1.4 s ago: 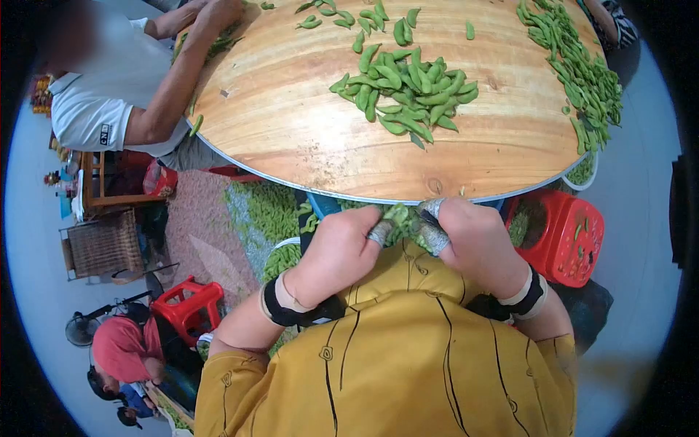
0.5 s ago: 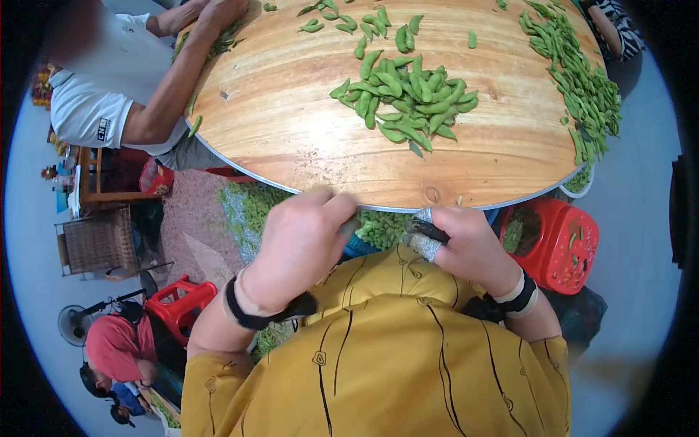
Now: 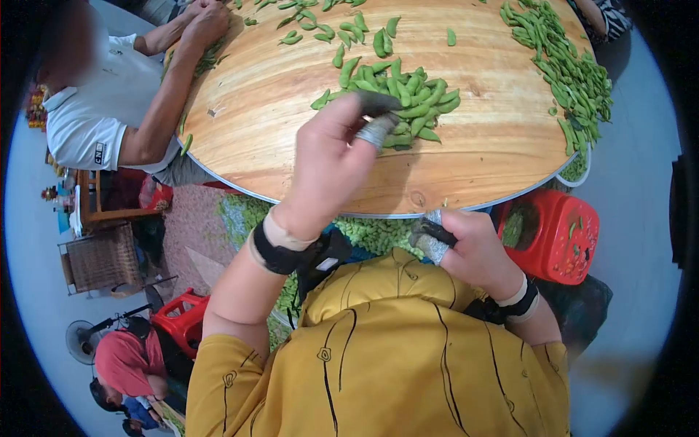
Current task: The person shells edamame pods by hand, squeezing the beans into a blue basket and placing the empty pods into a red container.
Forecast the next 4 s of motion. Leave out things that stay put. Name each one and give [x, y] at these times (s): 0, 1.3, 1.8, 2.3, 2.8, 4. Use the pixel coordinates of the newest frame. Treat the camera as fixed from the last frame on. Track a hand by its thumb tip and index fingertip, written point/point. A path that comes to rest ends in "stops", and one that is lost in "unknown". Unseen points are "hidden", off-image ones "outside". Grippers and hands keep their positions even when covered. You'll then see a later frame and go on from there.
green edamame pod: [393, 120] [412, 189] [418, 222] [413, 206] [408, 226] [405, 252]
left hand: [383, 120]/[393, 110] [398, 216]/[412, 204] [405, 241]/[416, 237] [386, 226]/[392, 212] [387, 245]/[406, 241] [379, 258]/[380, 263]
right hand: [424, 243]/[434, 232] [433, 217]/[415, 184] [443, 236]/[412, 220] [427, 229]/[406, 203] [426, 247]/[413, 227] [421, 246]/[423, 232]

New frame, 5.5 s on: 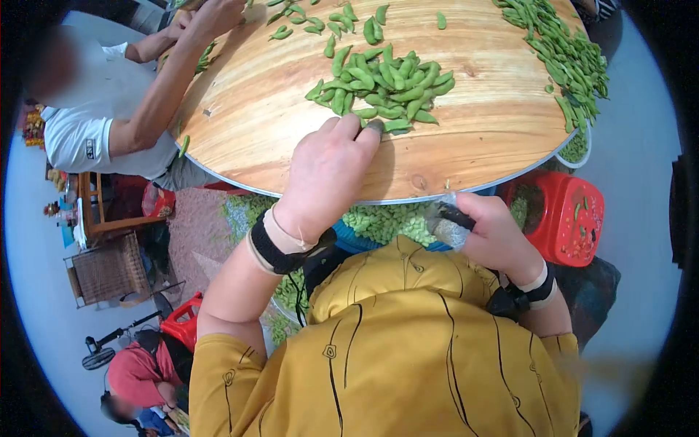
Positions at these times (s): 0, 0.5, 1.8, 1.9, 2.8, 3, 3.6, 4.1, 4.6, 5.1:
green edamame pod: [365, 123] [402, 179] [411, 181] [413, 183] hidden hidden hidden hidden hidden hidden
green edamame pod: [347, 104] [347, 104] [347, 104] [347, 104] [347, 104] [347, 104] [342, 118] [398, 195] [408, 182] [406, 202]
left hand: [357, 152]/[370, 132] [387, 178]/[393, 153] [394, 194]/[397, 185] [398, 196]/[401, 195] [399, 216]/[409, 227] [335, 258]/[322, 250] [330, 135]/[321, 133] [396, 206]/[403, 204] [402, 203]/[409, 202] [379, 201]/[404, 209]
right hand: [435, 230]/[436, 219] [438, 203]/[428, 185] [431, 201]/[408, 168] [430, 202]/[405, 176] [415, 231]/[416, 215] [415, 246]/[410, 234] [428, 237]/[425, 223] [417, 190]/[406, 180] [428, 206]/[405, 173] [417, 220]/[401, 188]

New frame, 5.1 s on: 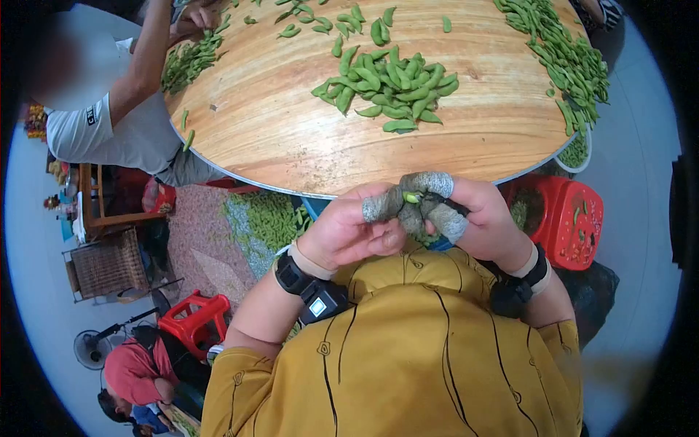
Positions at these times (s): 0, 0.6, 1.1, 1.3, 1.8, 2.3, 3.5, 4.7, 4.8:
green edamame pod: [411, 198] [419, 221] [416, 198] [390, 175] [410, 189] [409, 190] hidden hidden hidden
green edamame pod: [399, 125] [399, 125] [399, 125] [399, 125] [399, 125] [399, 125] [399, 125] [409, 142] [412, 143]
left hand: [385, 196]/[409, 204] [408, 218]/[411, 236] [403, 218]/[412, 194] [389, 195]/[401, 181] [398, 209]/[409, 199] [392, 208]/[399, 194] [405, 221]/[403, 242] [389, 154]/[395, 136] [390, 151]/[399, 135]
right hand: [422, 214]/[407, 183] [428, 233]/[432, 217] [421, 212]/[411, 201] [416, 226]/[407, 212] [429, 219]/[414, 183] [429, 211]/[403, 179] [420, 229]/[427, 217] [436, 229]/[441, 218] [438, 230]/[442, 219]

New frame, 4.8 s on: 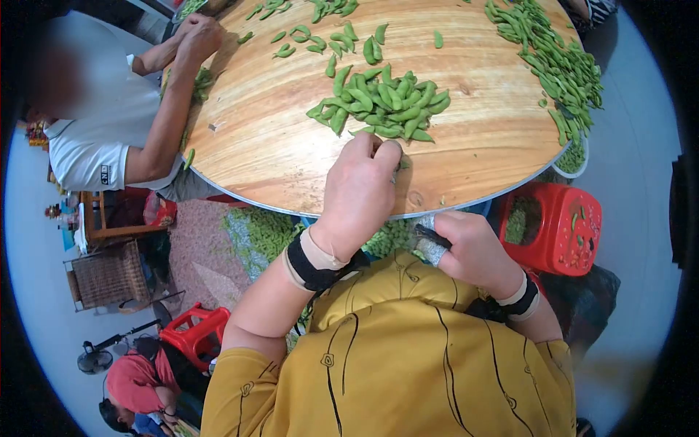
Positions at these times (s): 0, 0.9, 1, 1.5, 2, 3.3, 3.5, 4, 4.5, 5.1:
green edamame pod: [363, 131] [363, 131] [363, 131] [366, 143] [400, 181] [412, 200] [406, 217] hidden hidden hidden
green edamame pod: hidden hidden hidden hidden hidden hidden hidden hidden [353, 127] [418, 199]
left hand: [382, 171]/[391, 156] [277, 247]/[283, 237] [314, 202]/[322, 184] [350, 154]/[352, 139] [384, 201]/[394, 194] [387, 193]/[408, 199] [388, 216]/[399, 220] [322, 210]/[319, 196] [339, 144]/[338, 131] [383, 199]/[405, 181]
right hand: [430, 247]/[435, 236] [424, 242]/[424, 228] [420, 243]/[420, 228] [439, 235]/[435, 206] [429, 223]/[412, 179] [426, 217]/[411, 185] [411, 231]/[404, 210] [404, 259]/[396, 245] [413, 253]/[410, 237] [433, 190]/[423, 191]

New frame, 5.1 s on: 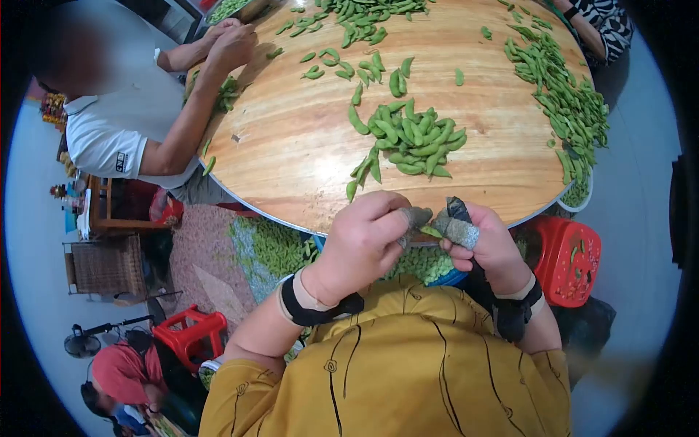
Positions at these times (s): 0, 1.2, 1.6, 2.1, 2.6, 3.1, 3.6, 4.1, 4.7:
green edamame pod: [431, 231] [423, 211] [432, 230] [427, 223] [418, 242] [425, 267] [431, 270] [423, 269] hidden
left hand: [400, 228]/[422, 214] [410, 230]/[419, 215] [413, 241]/[420, 232] [403, 244]/[408, 231] [401, 255]/[416, 253] [416, 265]/[427, 267] [418, 278]/[437, 266] [410, 272]/[429, 262] [305, 282]/[310, 278]
right hand: [445, 223]/[436, 223] [446, 234]/[428, 203] [446, 240]/[423, 222] [440, 241]/[419, 221] [441, 256]/[428, 228] [434, 266]/[429, 257] [450, 269]/[452, 257] [442, 269]/[442, 256] [431, 268]/[437, 259]

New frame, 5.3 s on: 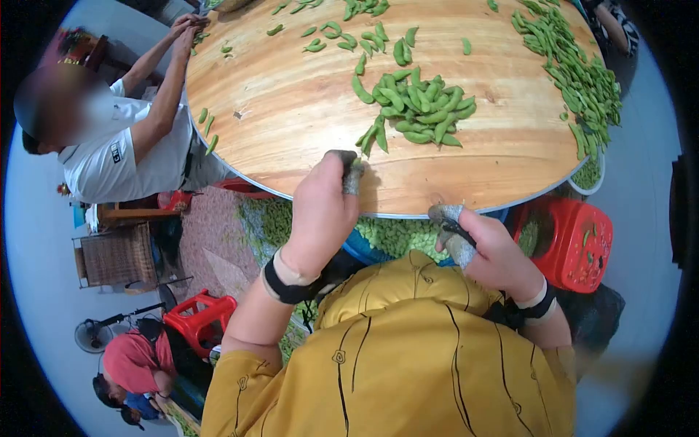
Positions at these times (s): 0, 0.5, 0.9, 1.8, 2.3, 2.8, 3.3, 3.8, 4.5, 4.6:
green edamame pod: [357, 162] [428, 203] [436, 204] [360, 268] hidden hidden hidden hidden hidden hidden
green edamame pod: [368, 141] [368, 141] [368, 141] [368, 141] [366, 138] [413, 187] [417, 200] [424, 204] stops
left hand: [350, 177]/[350, 163] [415, 218]/[427, 214] [419, 220]/[422, 211] [354, 275]/[352, 270] [357, 153]/[349, 151] [384, 206]/[393, 187] [412, 217]/[419, 208] [413, 222]/[423, 208] [418, 219]/[426, 210] [419, 218]/[426, 210]
right hand: [447, 244]/[441, 221] [460, 234]/[434, 201] [456, 221]/[435, 203] [429, 258]/[426, 245] [442, 252]/[438, 233] [436, 201]/[431, 179] [447, 216]/[440, 195] [455, 233]/[428, 195] [456, 223]/[433, 190] [456, 223]/[434, 192]

